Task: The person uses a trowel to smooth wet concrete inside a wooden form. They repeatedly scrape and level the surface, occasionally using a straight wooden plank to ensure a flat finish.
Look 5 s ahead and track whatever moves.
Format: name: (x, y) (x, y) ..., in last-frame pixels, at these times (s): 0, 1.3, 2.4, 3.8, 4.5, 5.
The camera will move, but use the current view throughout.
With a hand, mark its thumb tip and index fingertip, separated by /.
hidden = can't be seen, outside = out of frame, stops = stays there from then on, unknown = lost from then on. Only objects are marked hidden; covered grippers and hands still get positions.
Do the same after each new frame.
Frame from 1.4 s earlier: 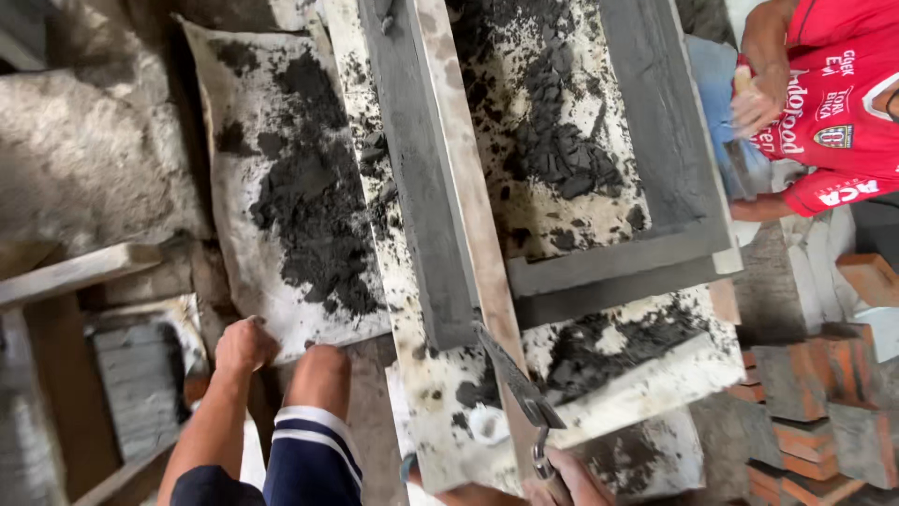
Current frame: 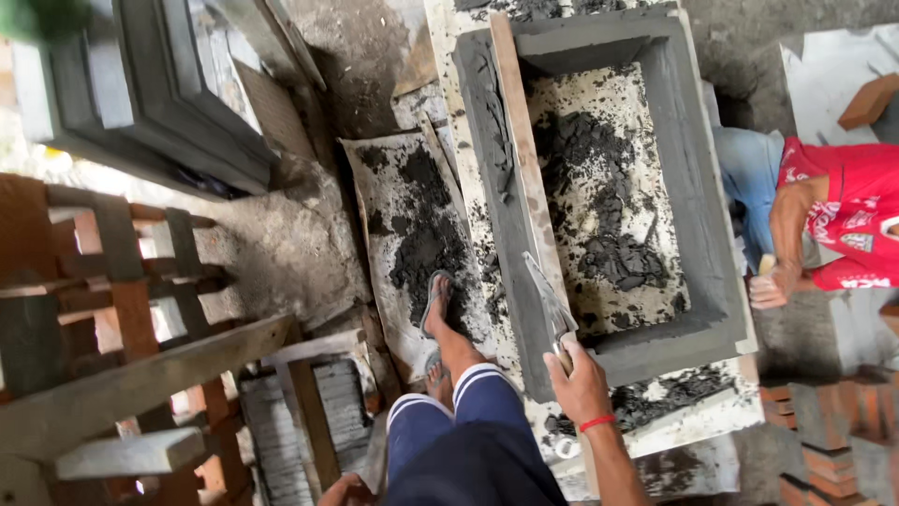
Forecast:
pointed steel trowel with wooden handle: (553, 309) (510, 191) (492, 186) (492, 93) (486, 201) (494, 217)
right hand: (549, 355)/(558, 342) (500, 214)/(510, 210) (484, 203)/(493, 199) (476, 116)/(489, 113) (468, 216)/(478, 214) (485, 234)/(496, 232)

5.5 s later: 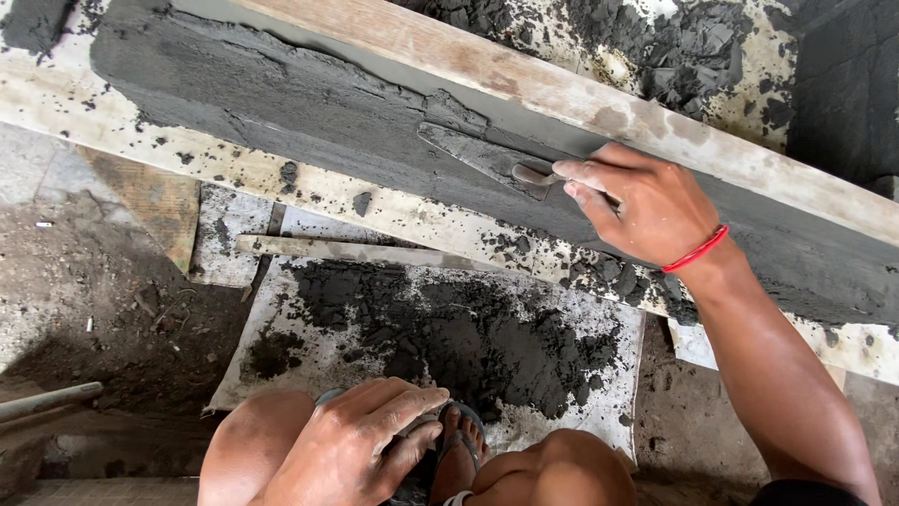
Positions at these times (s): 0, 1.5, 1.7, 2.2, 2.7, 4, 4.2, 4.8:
pointed steel trowel with wooden handle: (508, 166) (475, 142) (465, 136) (514, 170) (460, 206) (360, 108) (349, 104) (434, 182)
left hand: (430, 430)/(448, 388) (413, 431)/(431, 390) (413, 433)/(432, 388) (413, 429)/(431, 387) (415, 436)/(432, 399) (399, 453)/(417, 416) (403, 452)/(422, 413) (407, 440)/(425, 402)
right hand: (575, 190)/(559, 167) (538, 161)/(520, 142) (525, 153)/(508, 135) (574, 202)/(552, 179) (526, 245)/(507, 222) (415, 122)/(403, 103) (408, 117)/(393, 98) (497, 216)/(476, 191)

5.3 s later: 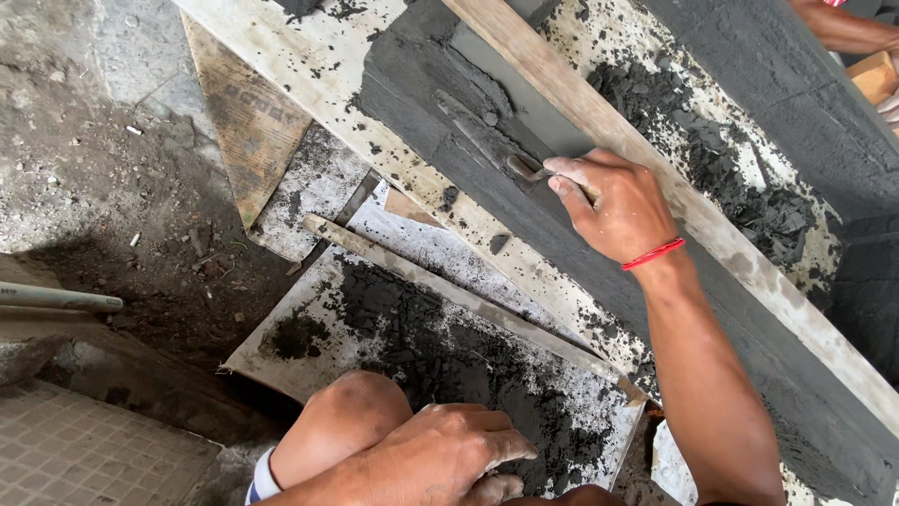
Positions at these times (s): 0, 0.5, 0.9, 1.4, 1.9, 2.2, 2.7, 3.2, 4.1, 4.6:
pointed steel trowel with wooden handle: (506, 155) (506, 137) (502, 130) (495, 124) (522, 165) (529, 168) (447, 82) (443, 66) (546, 162) (596, 209)
left hand: (515, 483)/(536, 455) (508, 485)/(525, 456) (507, 481)/(522, 455) (513, 475)/(524, 452) (519, 475)/(532, 449) (519, 484)/(534, 456) (483, 477)/(483, 473) (493, 477)/(508, 469) (532, 493)/(547, 462) (550, 484)/(557, 453)
right hand: (554, 181)/(547, 163) (553, 163)/(543, 147) (550, 156)/(543, 140) (540, 146)/(531, 130) (568, 197)/(558, 178) (576, 211)/(571, 188) (494, 111)/(484, 104) (485, 103)/(481, 85) (586, 195)/(576, 181) (637, 242)/(627, 225)

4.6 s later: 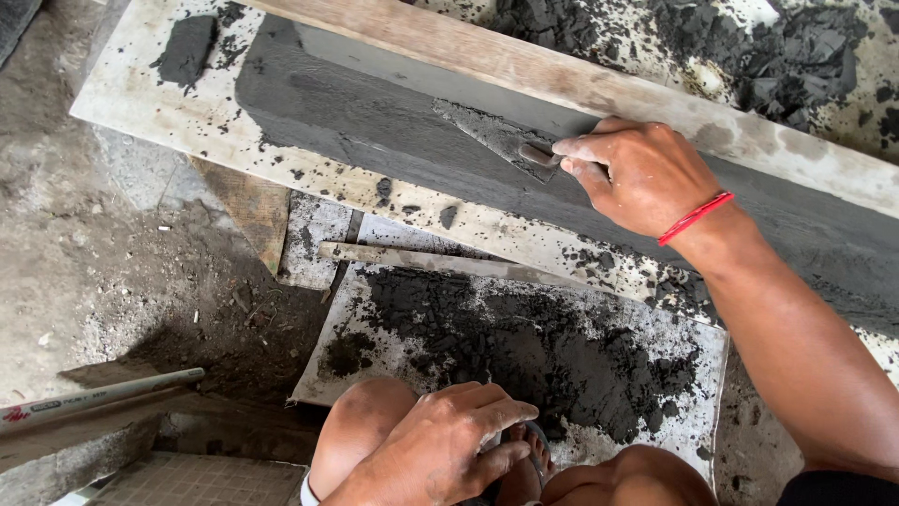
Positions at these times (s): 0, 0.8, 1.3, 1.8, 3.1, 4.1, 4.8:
pointed steel trowel with wooden handle: (515, 146) (608, 177) (656, 191) (703, 262) (652, 190) (658, 342) (485, 148)
left hand: (527, 449)/(539, 414) (531, 436)/(547, 403) (539, 425)/(542, 389) (532, 427)/(542, 392) (539, 430)/(545, 395) (544, 440)/(546, 408) (528, 505)/(539, 472)
right hand: (570, 164)/(558, 148) (667, 199)/(649, 184) (724, 215)/(698, 199) (796, 281)/(760, 256) (726, 213)/(697, 200) (714, 396)/(708, 378) (521, 214)/(522, 215)

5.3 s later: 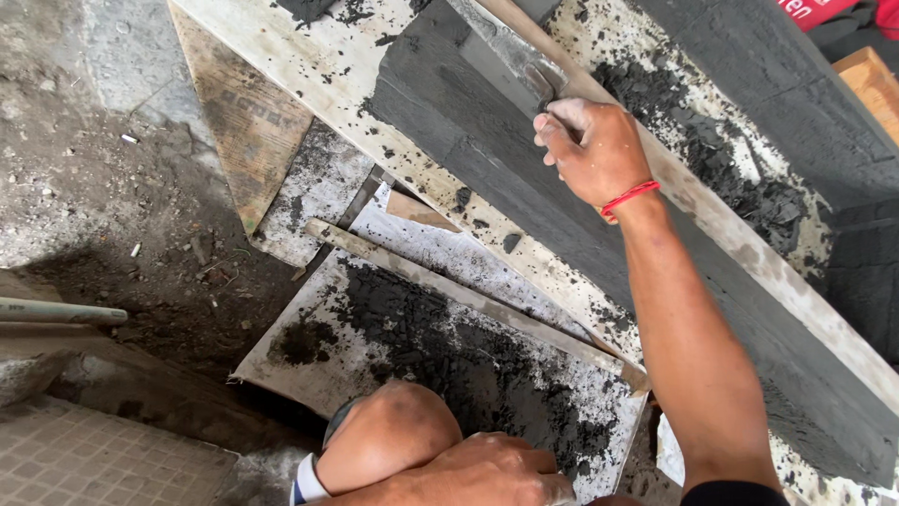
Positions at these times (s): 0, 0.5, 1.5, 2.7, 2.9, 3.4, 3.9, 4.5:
pointed steel trowel with wooden handle: (527, 70) (530, 93) (621, 180) (804, 336) (827, 357) (896, 420) (818, 398) (577, 195)
right hand: (542, 126)/(535, 125) (542, 137)/(544, 157) (634, 227)/(635, 223) (834, 389)/(823, 371) (862, 414)/(851, 397) outside (864, 463)/(870, 438) (618, 220)/(604, 209)

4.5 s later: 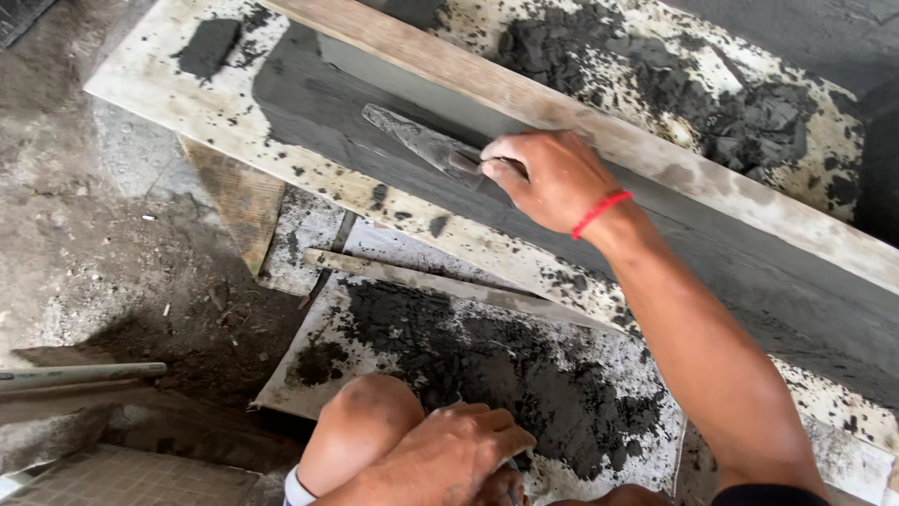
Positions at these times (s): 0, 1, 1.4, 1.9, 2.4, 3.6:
pointed steel trowel with wooden handle: (444, 152) (410, 127) (509, 168) (658, 237) (808, 324) outside
left hand: (509, 473)/(527, 445) (496, 483)/(512, 456) (497, 473)/(517, 439) (521, 455)/(535, 424) (527, 443)/(543, 403) (638, 170)/(634, 130)
right hand: (489, 166)/(484, 159) (447, 131)/(444, 141) (553, 182)/(547, 180) (716, 259)/(700, 254) (885, 361)/(855, 354) outside

